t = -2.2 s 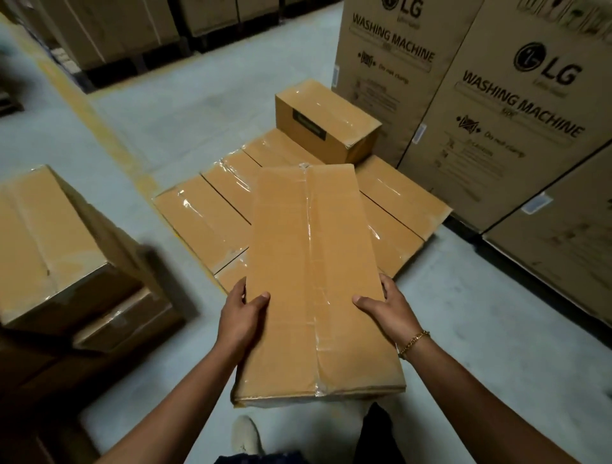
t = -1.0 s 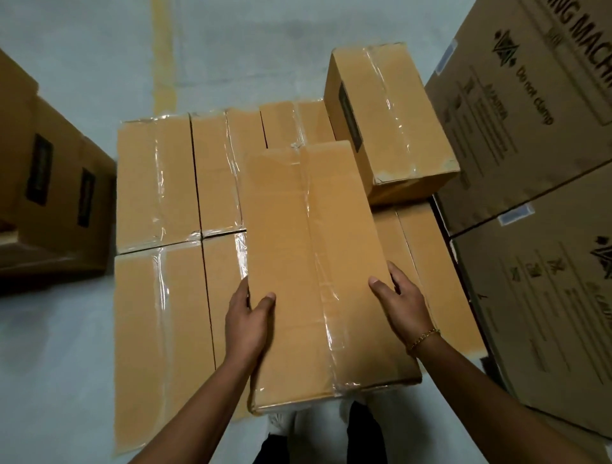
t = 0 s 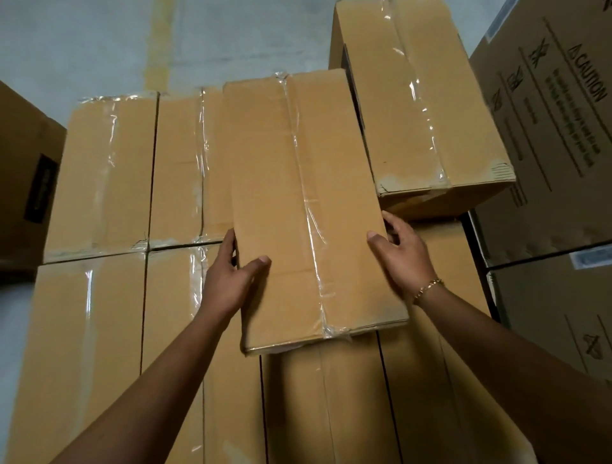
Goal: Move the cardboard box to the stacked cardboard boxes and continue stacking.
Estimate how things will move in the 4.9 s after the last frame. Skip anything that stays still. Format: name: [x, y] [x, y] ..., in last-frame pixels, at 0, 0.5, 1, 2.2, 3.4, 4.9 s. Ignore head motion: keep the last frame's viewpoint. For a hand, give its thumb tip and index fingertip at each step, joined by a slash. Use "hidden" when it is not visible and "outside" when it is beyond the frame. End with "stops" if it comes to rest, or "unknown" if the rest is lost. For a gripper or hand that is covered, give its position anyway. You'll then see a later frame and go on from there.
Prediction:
taped brown cardboard box: [306, 201] [306, 203] [297, 163] [290, 108] [298, 106] [304, 129]
left hand: [267, 258]/[245, 226] [273, 354]/[233, 293] [259, 284]/[228, 232] [251, 217]/[225, 170] [260, 229]/[230, 183] unknown
right hand: [370, 232]/[382, 211] [367, 334]/[395, 268] [357, 272]/[390, 200] [356, 203]/[372, 175] [358, 214]/[372, 174] unknown

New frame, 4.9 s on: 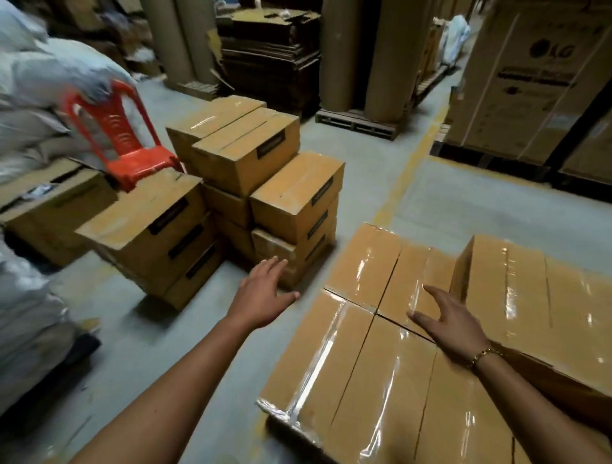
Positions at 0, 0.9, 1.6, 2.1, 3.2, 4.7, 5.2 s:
taped brown cardboard box: [298, 188] [298, 188] [298, 188] [297, 190] [366, 262] [409, 297] [421, 284]
left hand: [298, 290]/[285, 256] [157, 200]/[152, 183] [243, 177]/[240, 176] [265, 186]/[259, 186] [321, 262]/[318, 253] [379, 333]/[376, 292] [385, 314]/[385, 278]
right hand: [408, 312]/[424, 285] [229, 210]/[247, 201] [268, 187]/[281, 190] [287, 192]/[296, 204] [360, 282]/[378, 294] [420, 349]/[451, 337] [428, 330]/[464, 320]

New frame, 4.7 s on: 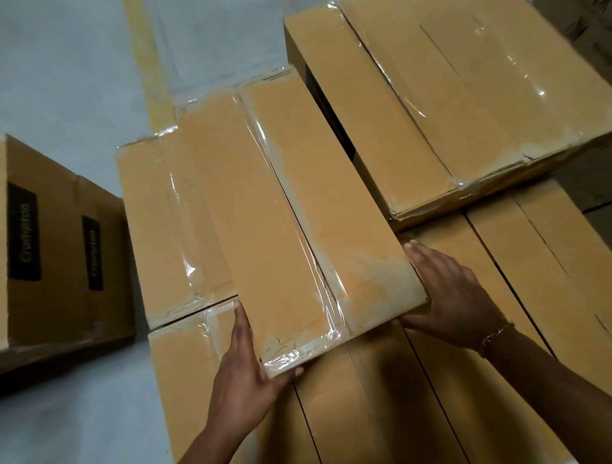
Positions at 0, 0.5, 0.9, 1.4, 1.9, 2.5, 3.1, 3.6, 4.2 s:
taped brown cardboard box: [292, 215] [289, 176] [283, 160] [278, 142] [275, 137] [274, 137] [274, 135] [331, 136] [331, 136]
left hand: [308, 371]/[233, 301] [287, 313]/[224, 250] [280, 297]/[220, 235] [271, 275]/[216, 219] [267, 267]/[213, 211] [265, 263]/[211, 206] [256, 261]/[210, 214] [88, 238]/[69, 199] outside
right hand: [390, 324]/[407, 244] [372, 272]/[404, 196] [364, 256]/[397, 181] [365, 233]/[394, 198] [361, 225]/[394, 195] [358, 221]/[393, 190] [362, 234]/[394, 200] [269, 234]/[312, 185] outside

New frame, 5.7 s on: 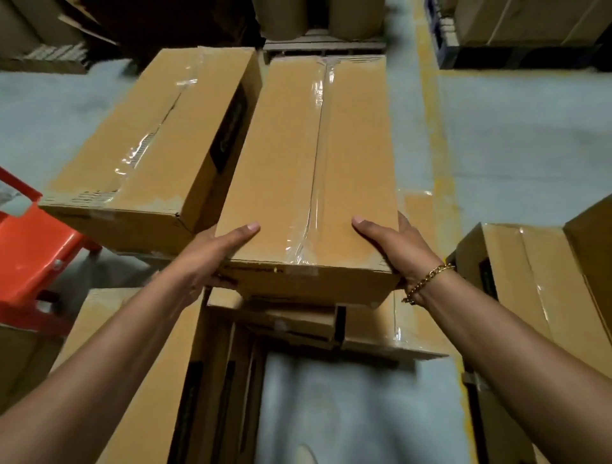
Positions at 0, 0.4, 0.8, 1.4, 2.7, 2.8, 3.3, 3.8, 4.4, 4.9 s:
taped brown cardboard box: [316, 163] [556, 184] outside outside outside outside [599, 282] [588, 279] [580, 277] [569, 274]
left hand: [258, 227]/[244, 225] [512, 275]/[409, 246] outside/[593, 356] outside outside/[604, 376] outside/[598, 368] outside/[582, 344] outside/[597, 346] outside/[595, 350] outside/[589, 346]
right hand: [351, 215]/[376, 209] outside outside outside outside outside outside outside outside outside

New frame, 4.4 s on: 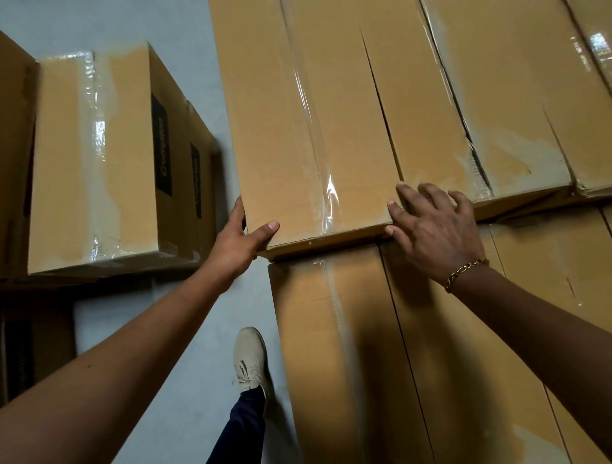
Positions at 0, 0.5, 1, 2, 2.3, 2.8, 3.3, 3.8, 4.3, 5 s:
taped brown cardboard box: [308, 113] [303, 112] [304, 112] [312, 115] [285, 123] stops
brown cardboard box with wide tape: [98, 155] [98, 155] [98, 155] [98, 155] [98, 155] [98, 155] [98, 155] [89, 148] [71, 167] hidden
left hand: [274, 220]/[254, 192] [265, 220]/[248, 189] [268, 224]/[250, 192] [283, 228]/[253, 190] [263, 225]/[246, 194] [115, 269]/[112, 253] [34, 256]/[20, 248] [57, 219]/[61, 221] [27, 238]/[27, 233] unknown
right hand: [393, 227]/[396, 203] [394, 226]/[416, 187] [400, 225]/[422, 179] [396, 225]/[425, 170] [388, 222]/[418, 173] [246, 237]/[257, 189] [146, 245]/[172, 222] [136, 203]/[158, 203] [108, 210]/[155, 206] unknown

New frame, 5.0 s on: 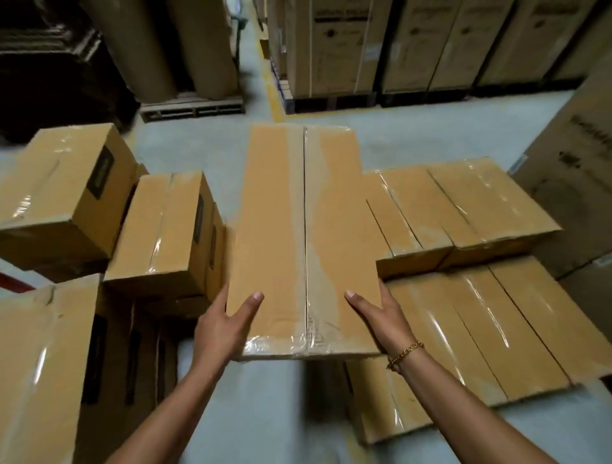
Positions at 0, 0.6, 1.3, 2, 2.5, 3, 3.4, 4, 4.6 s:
brown cardboard box with wide tape: [304, 239] [514, 408] outside outside outside outside outside outside outside
left hand: [258, 291]/[237, 279] outside/[406, 417] outside outside outside outside outside outside outside/[611, 345]
right hand: [348, 296]/[360, 279] outside outside outside outside outside outside outside outside

